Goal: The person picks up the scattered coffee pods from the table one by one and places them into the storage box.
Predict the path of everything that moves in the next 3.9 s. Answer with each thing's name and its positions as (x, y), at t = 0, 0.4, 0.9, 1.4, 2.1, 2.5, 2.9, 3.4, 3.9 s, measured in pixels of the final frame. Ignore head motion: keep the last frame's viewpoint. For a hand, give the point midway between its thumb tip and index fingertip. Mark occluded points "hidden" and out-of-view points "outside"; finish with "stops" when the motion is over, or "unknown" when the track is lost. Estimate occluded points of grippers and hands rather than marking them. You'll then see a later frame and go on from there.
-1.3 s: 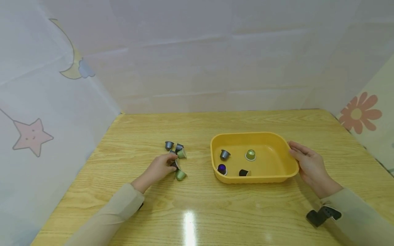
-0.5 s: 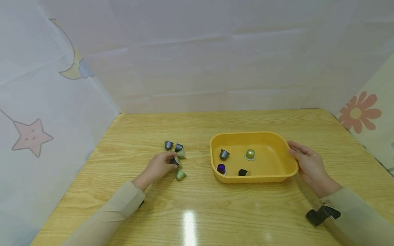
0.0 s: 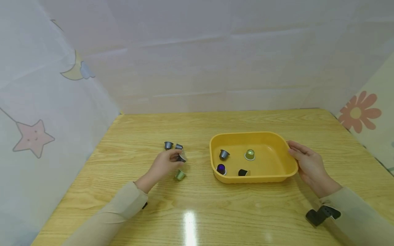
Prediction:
dark gray coffee pod: (181, 158) (190, 157) (200, 156) (210, 153) (220, 152) (225, 152) (233, 172) stops
left hand: (186, 158) (194, 157) (205, 155) (215, 153) (226, 152) (230, 152) (232, 152) (220, 152) (204, 158)

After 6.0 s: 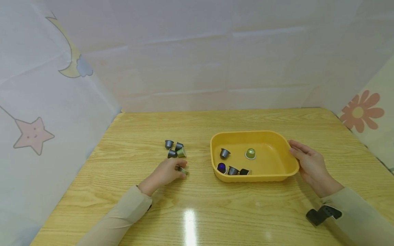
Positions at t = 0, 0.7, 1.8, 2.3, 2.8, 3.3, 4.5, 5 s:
light green coffee pod: (183, 171) (190, 160) (206, 153) (214, 152) (222, 154) (230, 151) stops
left hand: (191, 170) (197, 160) (212, 150) (220, 148) (228, 149) (233, 148) (193, 145) (188, 149)

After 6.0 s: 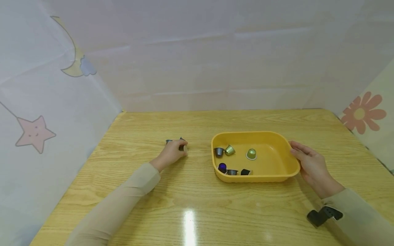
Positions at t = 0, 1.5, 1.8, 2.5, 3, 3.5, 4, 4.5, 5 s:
olive green coffee pod: (183, 148) (208, 145) (214, 146) (224, 148) (228, 160) stops
left hand: (192, 149) (215, 143) (221, 144) (232, 148) (234, 148) (216, 145) (198, 145) (189, 144) (184, 143)

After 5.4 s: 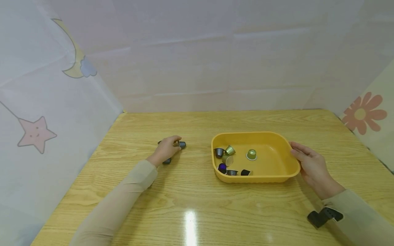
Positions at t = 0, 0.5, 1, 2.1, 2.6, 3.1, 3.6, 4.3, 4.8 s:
dark gray coffee pod: (182, 145) (184, 144) (184, 141) (203, 145) (211, 143) (223, 144) (232, 150) (235, 164) (235, 164)
left hand: (185, 144) (187, 144) (188, 141) (206, 144) (215, 142) (226, 145) (236, 151) (236, 151) (218, 147)

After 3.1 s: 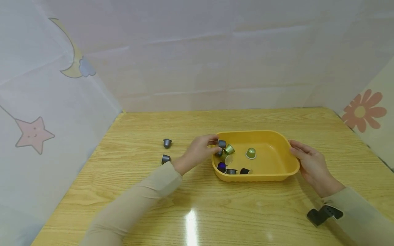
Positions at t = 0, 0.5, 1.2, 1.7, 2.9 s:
dark gray coffee pod: (222, 143) (231, 149) (235, 163) stops
left hand: (225, 144) (235, 150) (235, 149) (217, 146) (176, 153)

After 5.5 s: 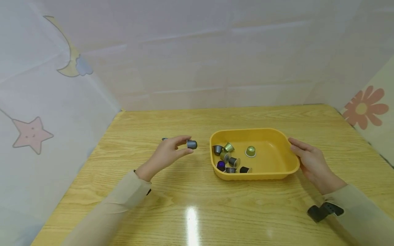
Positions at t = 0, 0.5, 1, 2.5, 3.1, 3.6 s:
dark gray coffee pod: (191, 144) (203, 141) (217, 143) (243, 149) (257, 157) hidden
left hand: (197, 145) (207, 141) (222, 143) (249, 149) (260, 153) unknown

